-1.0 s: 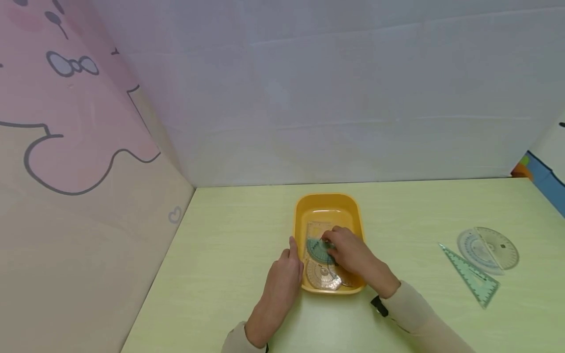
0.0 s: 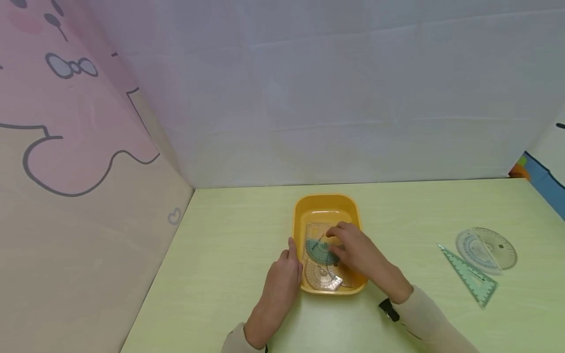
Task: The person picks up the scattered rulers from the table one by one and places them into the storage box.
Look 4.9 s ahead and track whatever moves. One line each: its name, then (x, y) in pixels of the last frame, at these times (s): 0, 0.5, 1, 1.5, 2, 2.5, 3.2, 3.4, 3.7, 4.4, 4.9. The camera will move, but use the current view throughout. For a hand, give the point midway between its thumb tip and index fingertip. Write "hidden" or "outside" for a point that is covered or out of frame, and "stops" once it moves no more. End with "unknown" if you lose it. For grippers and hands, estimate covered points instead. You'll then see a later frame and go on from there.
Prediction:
right hand: (328, 244) (333, 241) (342, 239) (351, 238) (366, 238) (377, 238) (398, 240) (403, 240) (410, 242) (428, 249) (445, 255)

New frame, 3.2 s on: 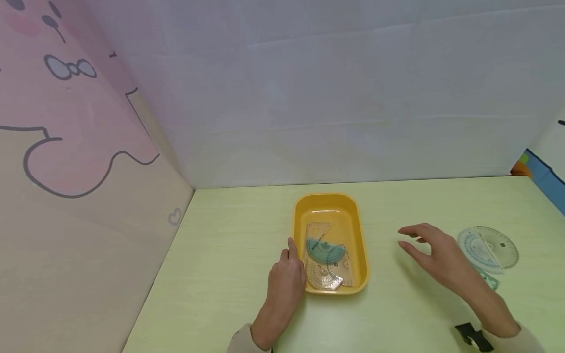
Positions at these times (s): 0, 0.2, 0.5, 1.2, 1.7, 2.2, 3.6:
green triangle ruler: (487, 280) (487, 280) (487, 280) (487, 280) (487, 280) (487, 280) (471, 279)
right hand: (398, 239) (403, 239) (410, 241) (429, 248) (446, 254) (462, 265) (469, 277)

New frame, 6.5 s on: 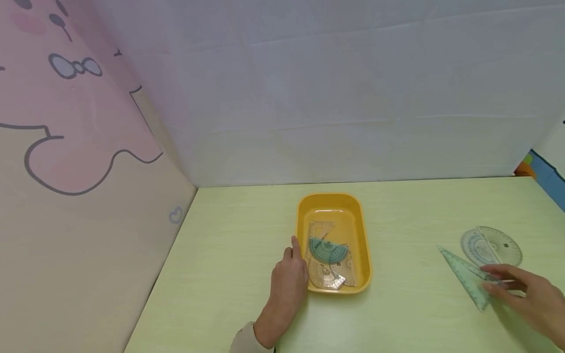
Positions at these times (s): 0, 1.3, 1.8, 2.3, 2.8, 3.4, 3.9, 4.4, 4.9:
green triangle ruler: (473, 278) (455, 253) (447, 246) (436, 238) (424, 233) (410, 226) (400, 222) (390, 221) (379, 219)
right hand: (481, 274) (462, 252) (456, 247) (444, 239) (434, 233) (419, 226) (408, 223) (397, 222) (386, 221)

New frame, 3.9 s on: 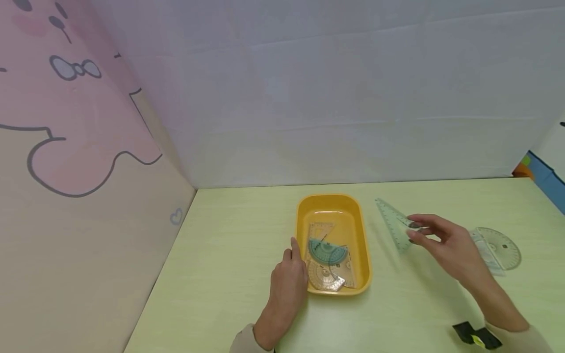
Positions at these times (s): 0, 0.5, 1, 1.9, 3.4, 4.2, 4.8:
green triangle ruler: (399, 224) (389, 222) (378, 220) (358, 217) (340, 223) (333, 229) (332, 233)
right hand: (407, 224) (396, 223) (386, 222) (367, 221) (347, 222) (337, 227) (334, 229)

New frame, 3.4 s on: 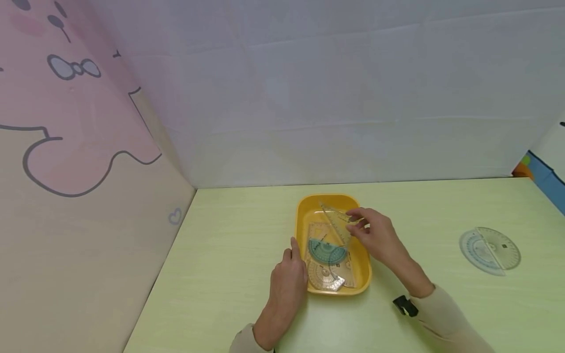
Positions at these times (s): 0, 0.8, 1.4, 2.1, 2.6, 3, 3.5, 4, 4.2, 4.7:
green triangle ruler: (340, 223) (333, 229) (332, 232) stops
right hand: (347, 222) (336, 227) (334, 229) (338, 229) (339, 230) (338, 231) (334, 227) (335, 224) (337, 224) (347, 222)

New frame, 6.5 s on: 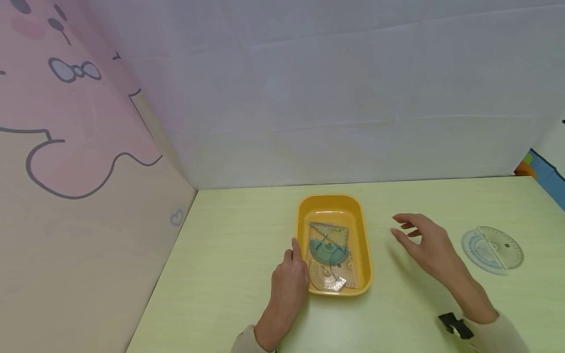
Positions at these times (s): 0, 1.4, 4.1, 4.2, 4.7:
right hand: (392, 226) (431, 235) (479, 249) unknown

